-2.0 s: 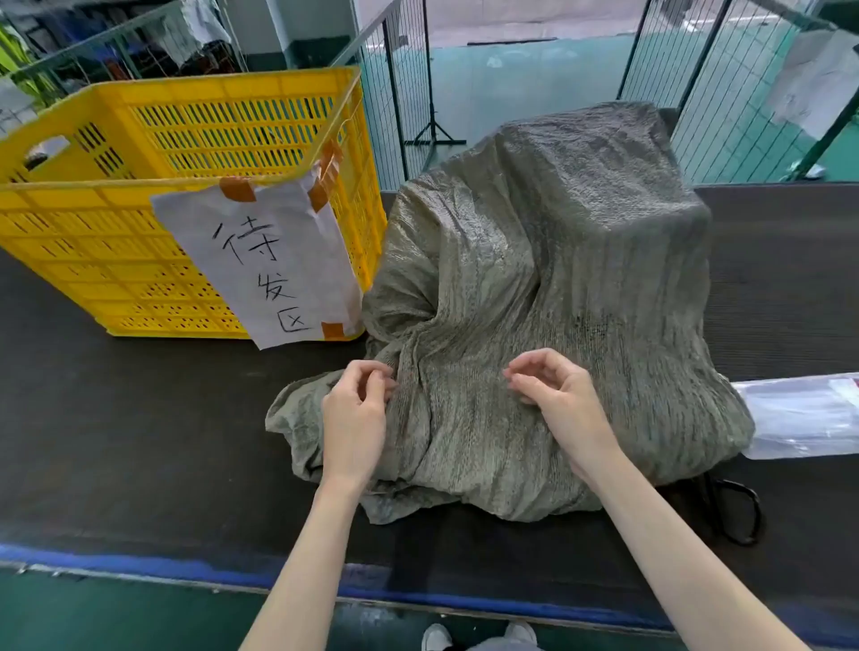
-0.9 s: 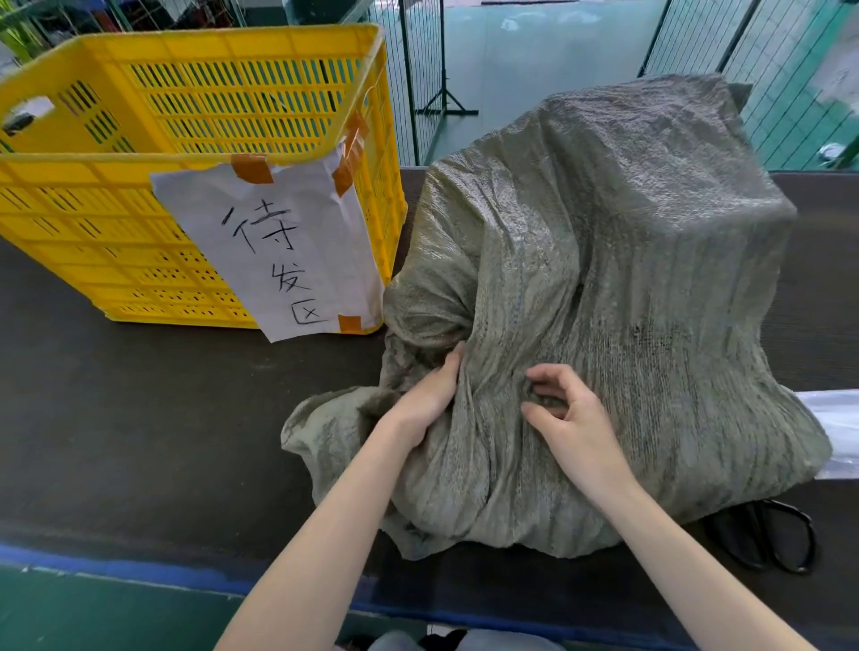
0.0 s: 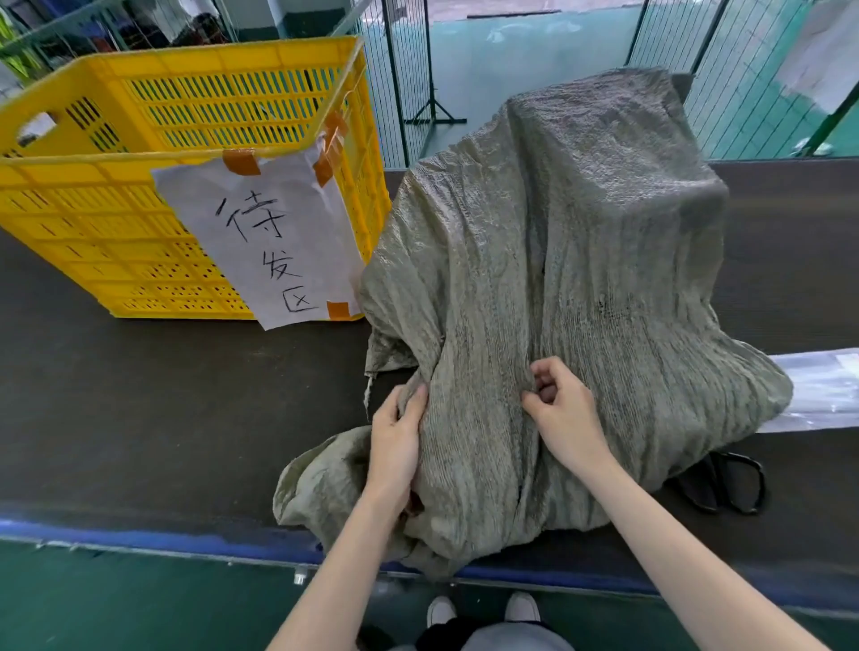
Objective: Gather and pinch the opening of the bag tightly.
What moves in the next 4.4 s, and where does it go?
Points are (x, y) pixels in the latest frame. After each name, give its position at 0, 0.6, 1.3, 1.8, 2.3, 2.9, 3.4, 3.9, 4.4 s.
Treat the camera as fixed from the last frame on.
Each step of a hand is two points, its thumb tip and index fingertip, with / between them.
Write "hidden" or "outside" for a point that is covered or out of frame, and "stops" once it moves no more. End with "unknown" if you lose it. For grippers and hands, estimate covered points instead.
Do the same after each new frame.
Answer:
gray-green woven sack: (544, 322) (559, 321) (544, 323) (523, 323) (521, 328) (526, 340) (522, 341) (517, 341) (512, 345)
left hand: (425, 385)/(438, 375) (469, 275)/(494, 301) (484, 313)/(497, 316) (475, 311)/(477, 310) (492, 350)/(492, 351) (549, 371)/(531, 380) (521, 357)/(531, 357) (543, 361)/(530, 362) (557, 366)/(537, 368)
right hand: (522, 392)/(524, 375) (517, 399)/(514, 385) (540, 373)/(534, 360) (547, 342)/(571, 322) (536, 382)/(544, 363) (555, 400)/(569, 381) (557, 403)/(569, 382) (590, 437)/(603, 443) (587, 423)/(600, 437)

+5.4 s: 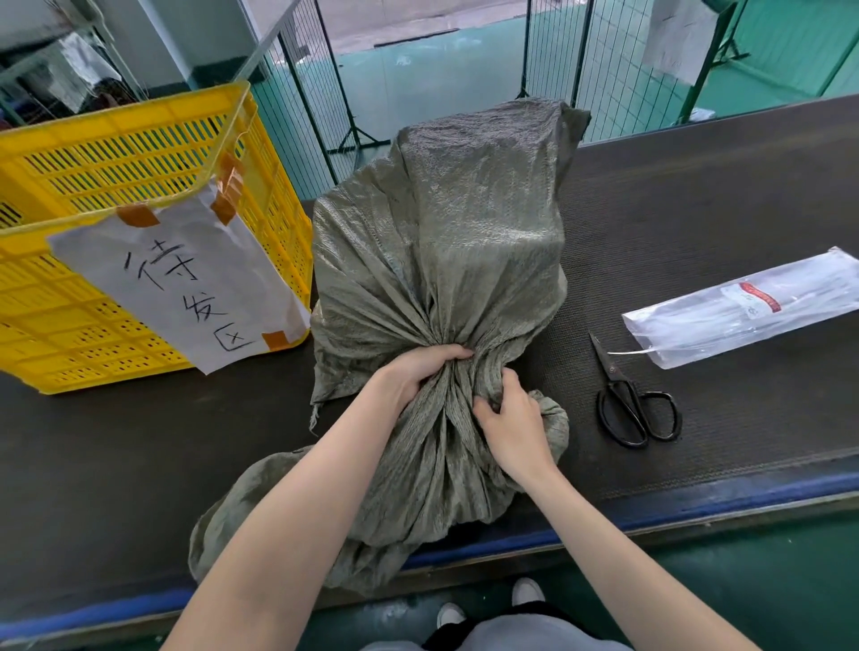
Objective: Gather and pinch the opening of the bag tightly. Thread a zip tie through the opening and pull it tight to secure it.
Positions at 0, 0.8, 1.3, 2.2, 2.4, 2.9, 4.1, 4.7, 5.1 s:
gray-green woven sack: (429, 336) (434, 338) (436, 325) (433, 351) (424, 358) (436, 351) (436, 345) (430, 338) (430, 329)
left hand: (472, 358)/(472, 368) (486, 362)/(488, 373) (464, 286)/(481, 296) (442, 310)/(446, 317) (432, 309)/(444, 317) (428, 305)/(439, 314) (429, 331)/(432, 333) (428, 335)/(429, 337) (428, 338)/(427, 338)
right hand: (477, 394)/(485, 374) (472, 426)/(491, 380) (459, 419)/(550, 343) (519, 448)/(512, 439) (533, 426)/(511, 431) (551, 442)/(540, 451) (492, 502)/(506, 462) (527, 385)/(524, 377) (629, 355)/(618, 348)

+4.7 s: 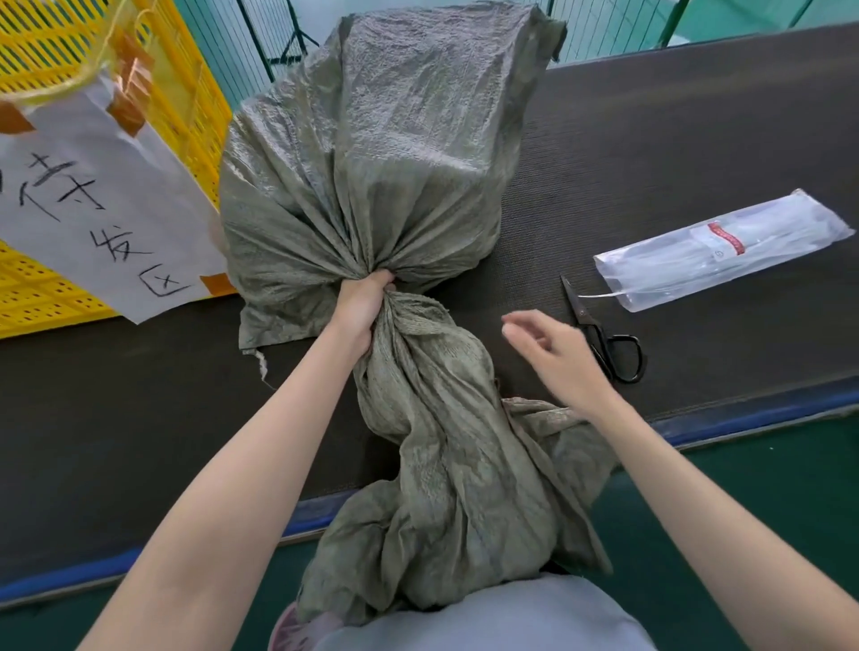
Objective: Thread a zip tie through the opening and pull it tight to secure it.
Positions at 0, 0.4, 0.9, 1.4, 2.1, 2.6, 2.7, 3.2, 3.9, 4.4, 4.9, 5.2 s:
gray-green woven sack: (396, 282) (395, 271) (393, 275) (391, 276) (395, 276) (389, 278) (394, 280) (392, 279) (393, 266) (379, 277) stops
white zip tie: hidden (592, 295) (596, 280) (578, 316) (548, 317) (512, 319) (538, 328) (536, 314) (491, 306) (403, 293) (287, 312) (270, 297)
left hand: (393, 278)/(394, 281) (393, 281)/(392, 282) (393, 284)/(392, 286) (395, 290)/(392, 292) (395, 296)/(394, 297) (393, 301)/(394, 301) (393, 300)/(393, 302) (393, 300)/(394, 305) (393, 291)/(385, 288) (289, 278)/(319, 295) (235, 319)/(219, 312) (221, 293)/(194, 292)
right hand: (501, 332)/(497, 323) (600, 298)/(589, 291) (598, 280)/(597, 280) (479, 328)/(481, 324) (563, 314)/(564, 312) (504, 321)/(499, 317) (500, 331)/(493, 327) (465, 318)/(460, 316) (395, 301)/(407, 299) (428, 285)/(442, 283) (403, 287)/(401, 287) (391, 264)/(381, 265)

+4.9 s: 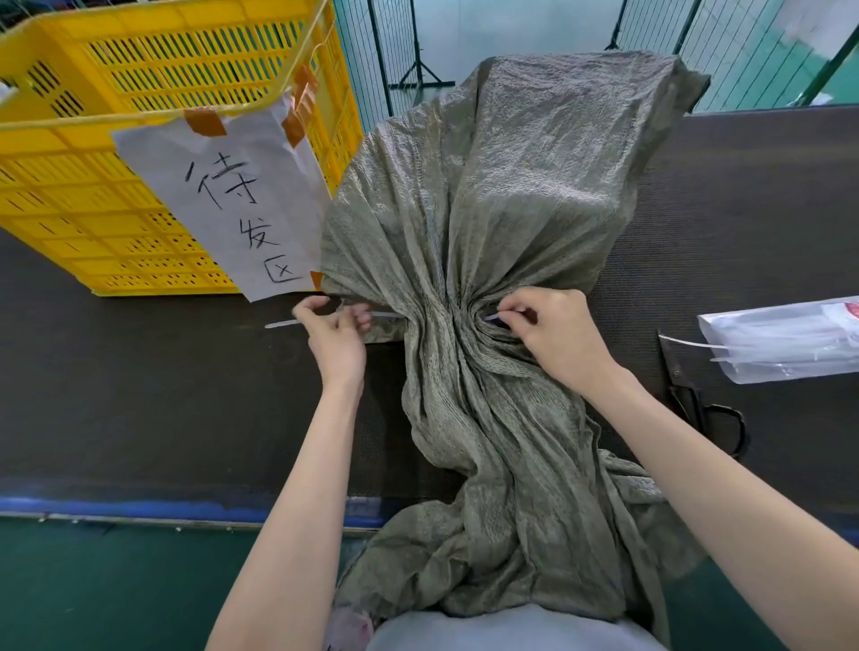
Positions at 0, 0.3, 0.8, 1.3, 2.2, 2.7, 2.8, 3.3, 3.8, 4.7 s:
white zip tie: (389, 315) (381, 299) (421, 259) (417, 257) (455, 241) (455, 238) (455, 238) (455, 240) stops
left hand: (341, 314)/(330, 304) (338, 289)/(319, 283) (404, 246)/(410, 240) (425, 248)/(408, 231) (438, 242)/(438, 264) (437, 235)/(436, 259) (436, 234)/(435, 259) (437, 241)/(437, 261) stops
right hand: (503, 312)/(500, 311) (496, 288)/(487, 287) (491, 252)/(480, 255) (495, 257)/(489, 261) (507, 231)/(494, 232) (499, 240)/(494, 241) (497, 239)/(492, 240) (492, 237)/(484, 241) (490, 241)/(484, 245) (491, 243)/(489, 250)

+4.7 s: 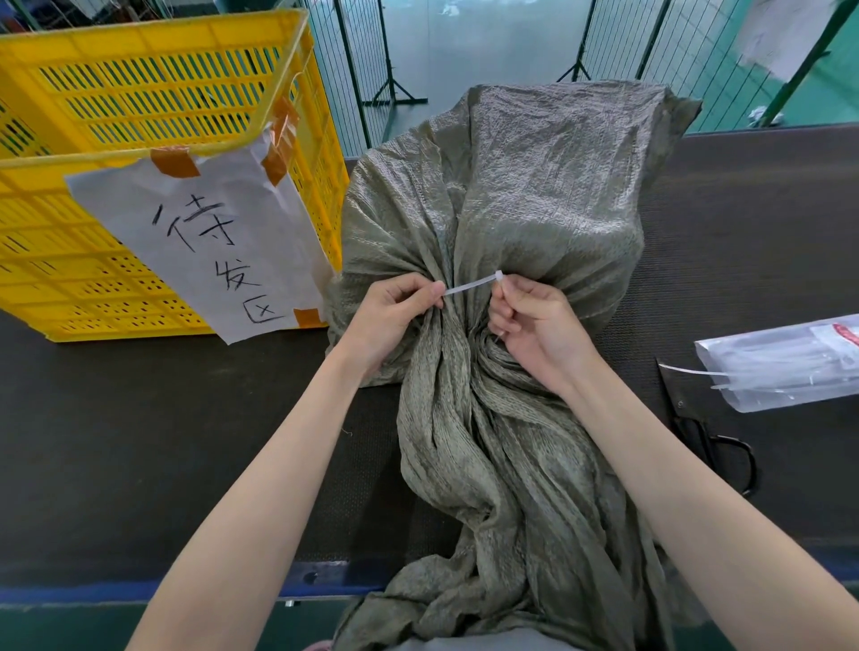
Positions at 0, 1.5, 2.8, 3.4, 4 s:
white zip tie: (463, 287) (458, 280) (485, 294) (499, 289) (499, 284)
left hand: (440, 283)/(442, 305) (434, 281)/(440, 300) (465, 290)/(458, 298) (501, 285)/(493, 281) (451, 298)/(445, 299)
right hand: (494, 287)/(494, 297) (489, 288)/(490, 302) (522, 283)/(514, 300) (523, 271)/(516, 295) (587, 264)/(579, 281)

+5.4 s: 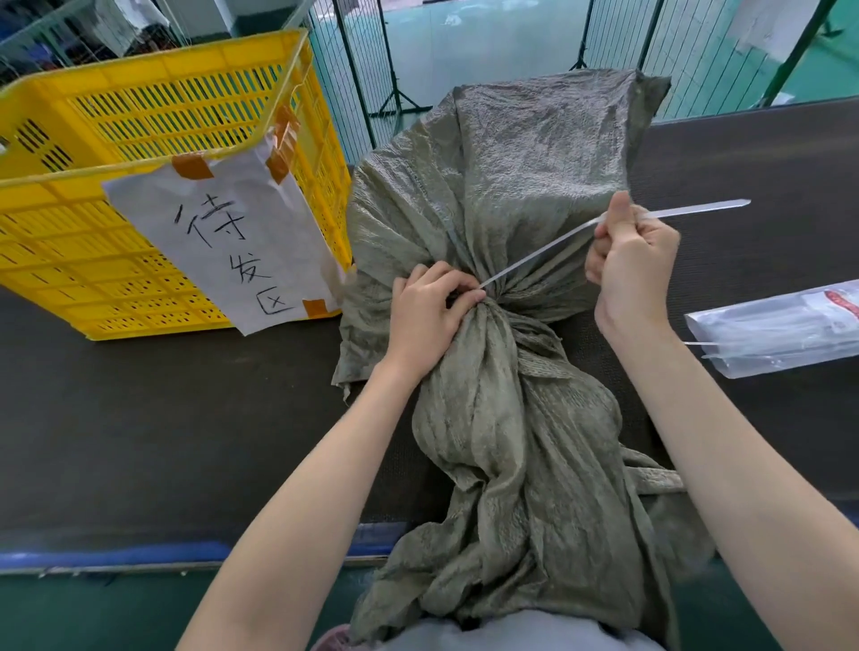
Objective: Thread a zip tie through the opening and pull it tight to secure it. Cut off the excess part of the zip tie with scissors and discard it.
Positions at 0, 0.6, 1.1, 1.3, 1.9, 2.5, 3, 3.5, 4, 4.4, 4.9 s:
white zip tie: (577, 231) (578, 271) (565, 257) (517, 235) (505, 228) (389, 272) (394, 260) (400, 262) (387, 309) (449, 330) (477, 338)
black scissors: (696, 406) (696, 406) (677, 396) (669, 400) (651, 375) (549, 350) (533, 333) (535, 336) (587, 348) (654, 388) (651, 373)
left hand: (482, 289)/(476, 291) (491, 323)/(488, 325) (487, 324)/(480, 326) (486, 324)/(480, 327) (485, 325)/(482, 326) (438, 293)/(441, 302) (445, 279)/(449, 284) (448, 279)/(444, 285) (410, 304)/(414, 310) (474, 328)/(477, 331) (493, 340)/(495, 345)
right hand: (618, 192)/(604, 234) (609, 245)/(608, 289) (664, 411)/(680, 398) (676, 436)/(699, 411) (662, 404)/(683, 393) (574, 384)/(592, 346) (544, 355)/(567, 321) (552, 353)/(585, 325) (597, 369)/(632, 372) (649, 391)/(677, 418) (656, 385)/(695, 373)

